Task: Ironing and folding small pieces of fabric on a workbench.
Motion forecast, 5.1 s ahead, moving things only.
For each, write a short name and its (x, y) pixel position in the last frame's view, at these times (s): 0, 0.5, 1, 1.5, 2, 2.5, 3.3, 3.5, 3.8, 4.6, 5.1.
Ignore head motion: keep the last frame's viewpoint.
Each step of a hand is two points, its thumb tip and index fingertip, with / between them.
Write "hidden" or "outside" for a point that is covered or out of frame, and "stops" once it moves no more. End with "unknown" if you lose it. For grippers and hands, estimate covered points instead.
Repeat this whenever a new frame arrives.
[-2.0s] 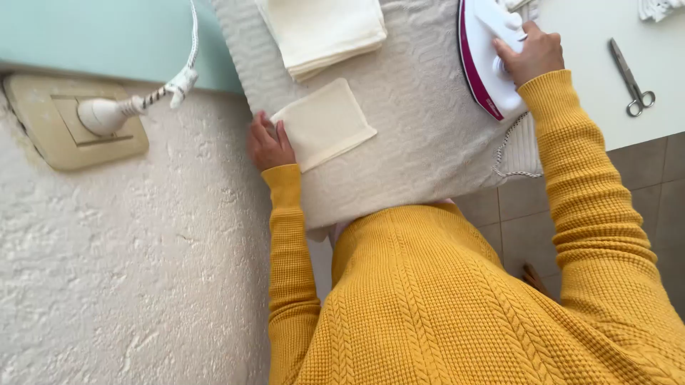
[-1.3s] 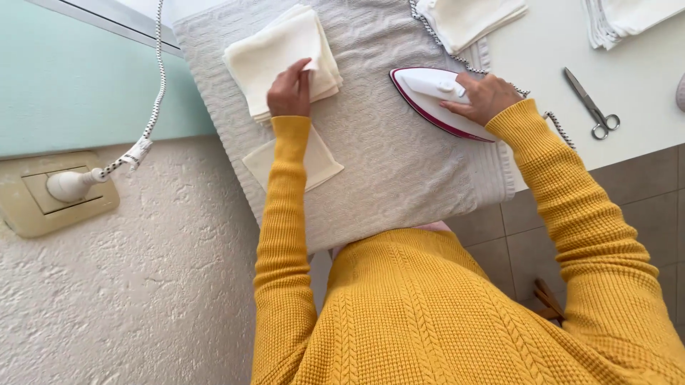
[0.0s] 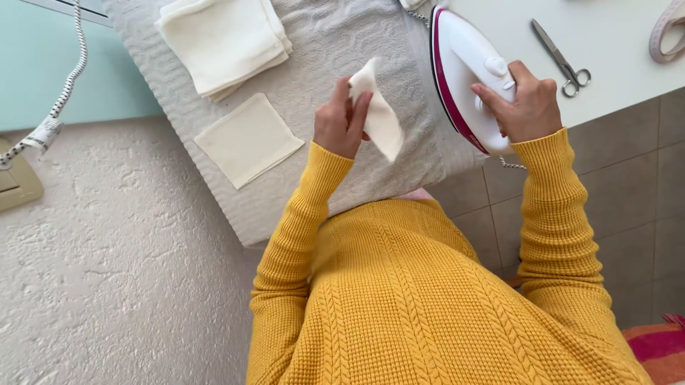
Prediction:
white and magenta iron: (474, 83) (421, 102) (368, 113) (361, 137) (367, 135) (355, 141) (344, 137) (356, 148) (357, 146) (358, 143) (350, 132)
cream fabric rectangle: (377, 109) (354, 127) (342, 151) (350, 144) stops
left hand: (368, 94)/(361, 82) (332, 146)/(325, 139) (324, 149)/(331, 151) (237, 132)/(196, 126) (236, 148)/(205, 150) (330, 159)/(312, 141) (330, 160)/(311, 143) (331, 161)/(310, 142) (330, 160)/(310, 142) (330, 157)/(309, 139) (334, 158)/(304, 140)
right hand: (474, 85)/(497, 81) (414, 108)/(437, 90) (362, 118)/(382, 94) (358, 145)/(376, 121) (365, 143)/(384, 124) (353, 146)/(375, 133) (340, 139)/(362, 128) (350, 149)/(370, 135) (351, 147)/(372, 134) (355, 145)/(376, 134) (344, 133)/(366, 127)

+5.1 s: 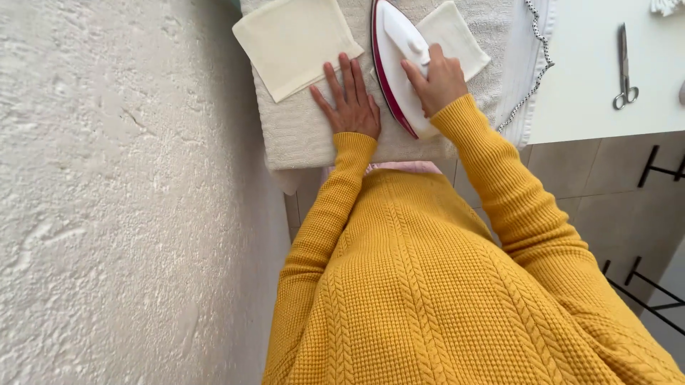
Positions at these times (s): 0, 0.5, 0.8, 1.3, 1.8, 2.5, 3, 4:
white and magenta iron: (406, 65) (403, 65) (408, 65) (418, 72) (424, 65) (431, 50) (438, 40) (449, 37)
left hand: (370, 94)/(351, 59) (372, 88)/(353, 54) (369, 92)/(353, 57) (369, 94)/(351, 60) (369, 91)/(349, 56) (398, 93)/(382, 56) (406, 88)/(388, 50) (415, 77)/(401, 40)
right hand: (403, 62)/(422, 67) (402, 62)/(425, 59) (406, 61)/(429, 62) (419, 69)/(437, 68) (424, 61)/(447, 58) (431, 44)/(454, 44) (437, 30)/(465, 22) (448, 26)/(474, 21)

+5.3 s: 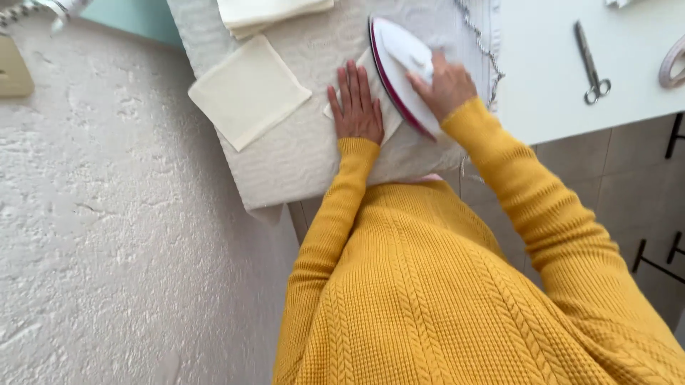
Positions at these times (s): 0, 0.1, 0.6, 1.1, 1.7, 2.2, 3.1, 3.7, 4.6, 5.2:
white and magenta iron: (411, 77) (406, 60) (411, 55) (416, 52) (375, 106) (366, 123) (378, 78) (385, 72) (450, 43) (478, 38)
cream fabric rectangle: (384, 91) (384, 91) (384, 91) (384, 91) (384, 91) (384, 91) (384, 91) (384, 91) (384, 91) (367, 85)
left hand: (377, 100)/(358, 68) (377, 100)/(357, 68) (376, 97)/(356, 64) (376, 99)/(358, 66) (338, 140)/(315, 117) (339, 138)/(314, 116) (341, 138)/(317, 112) (360, 114)/(337, 85) (358, 107)/(334, 81) (336, 89)/(325, 87)
right hand: (408, 75)/(434, 61) (404, 58)/(429, 51) (407, 55)/(432, 41) (411, 44)/(435, 32) (372, 109)/(393, 95) (365, 123)/(387, 105) (379, 75)/(405, 65) (384, 66)/(409, 59) (448, 31)/(476, 21) (380, 49)/(377, 43)

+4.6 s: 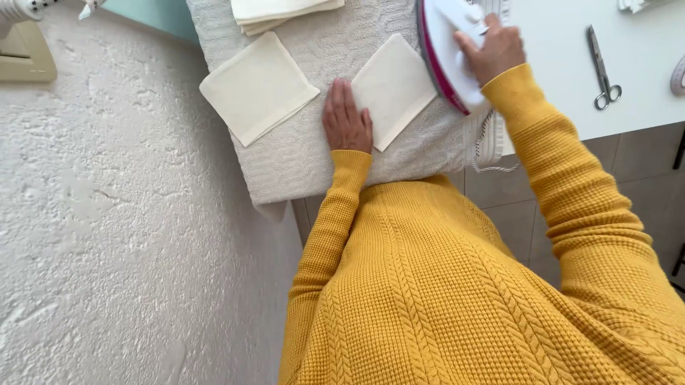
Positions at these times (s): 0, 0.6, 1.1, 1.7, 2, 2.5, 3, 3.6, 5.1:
white and magenta iron: (458, 45) (485, 39) (485, 39) (416, 98) (411, 94) (407, 93) (388, 110) (347, 104) (338, 98)
cream fabric rectangle: (391, 91) (374, 86) (372, 98) (366, 89) stops
left hand: (367, 108)/(344, 82) (345, 89)/(335, 87) (358, 149)/(365, 146) (354, 120)/(347, 110) (362, 94)/(353, 89) (334, 104)/(327, 105) (274, 176)/(266, 160) (312, 107)/(297, 74) (313, 107)/(298, 75)
right hand: (456, 35)/(484, 25) (389, 52)/(387, 45) (430, 100)/(429, 89) (415, 94)/(427, 97) (405, 91)/(422, 94) (397, 93)/(414, 92) (378, 118)/(401, 118) (343, 107)/(368, 105) (344, 100)/(369, 99)

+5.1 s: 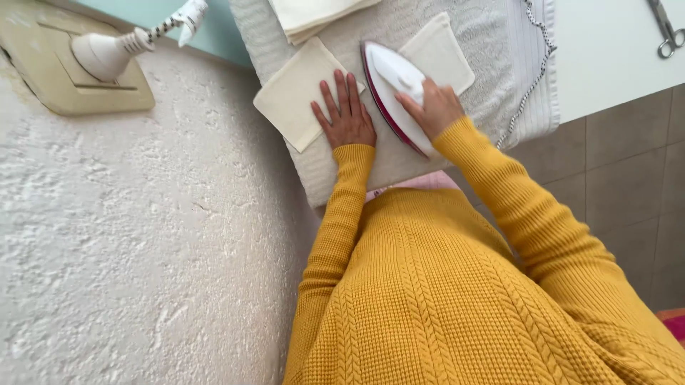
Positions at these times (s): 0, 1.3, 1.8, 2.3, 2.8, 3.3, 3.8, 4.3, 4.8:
white and magenta iron: (400, 96) (407, 85) (401, 77) (404, 62) (418, 65) (422, 61) (423, 51) (423, 55) (432, 58)
left hand: (363, 104)/(349, 74) (360, 101)/(346, 72) (369, 101)/(354, 71) (372, 100)/(358, 70) (372, 100)/(357, 69) (371, 100)/(355, 70) (371, 99)/(357, 68) (392, 86)/(379, 53) (391, 85)/(379, 52)
right hand: (397, 95)/(421, 91) (402, 77)/(426, 70) (401, 75)/(427, 74) (402, 59)/(428, 62) (411, 52)/(437, 52) (419, 50)/(440, 49) (419, 43)/(440, 48) (416, 46)/(439, 50) (427, 50)/(449, 48)

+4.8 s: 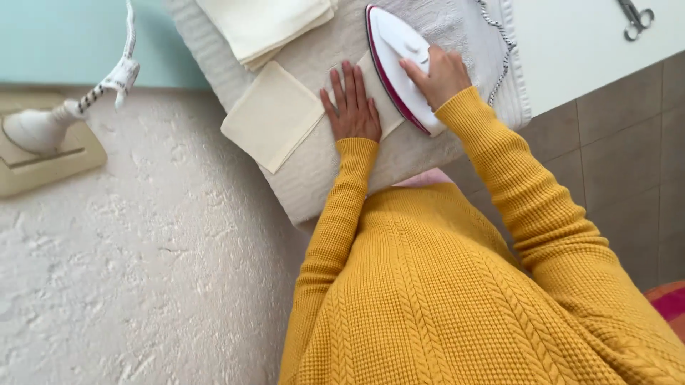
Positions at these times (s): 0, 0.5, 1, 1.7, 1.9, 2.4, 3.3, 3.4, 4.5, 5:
white and magenta iron: (406, 67) (410, 57) (416, 55) (426, 67) (427, 66) (467, 51) (504, 47) stops
cream fabric rectangle: (385, 84) (385, 84) (385, 84) (385, 84) (385, 84) (388, 81) (351, 175) (339, 168) (317, 173) (324, 171)
left hand: (370, 97)/(354, 66) (369, 94)/(353, 62) (378, 77)/(370, 41) (378, 76)/(374, 43) (383, 73)/(368, 42) (383, 77)/(362, 51) (320, 183)/(307, 167) (301, 171)/(286, 159) (361, 196)/(366, 188) (287, 187)/(280, 190)
right hand: (401, 60)/(425, 54) (406, 47)/(432, 43) (413, 56)/(435, 52) (421, 57)/(445, 56) (424, 56)/(449, 62) (468, 39)/(489, 45) (370, 149)/(370, 142) (349, 140)/(351, 131) (335, 149)/(331, 132) (336, 150)/(335, 139)

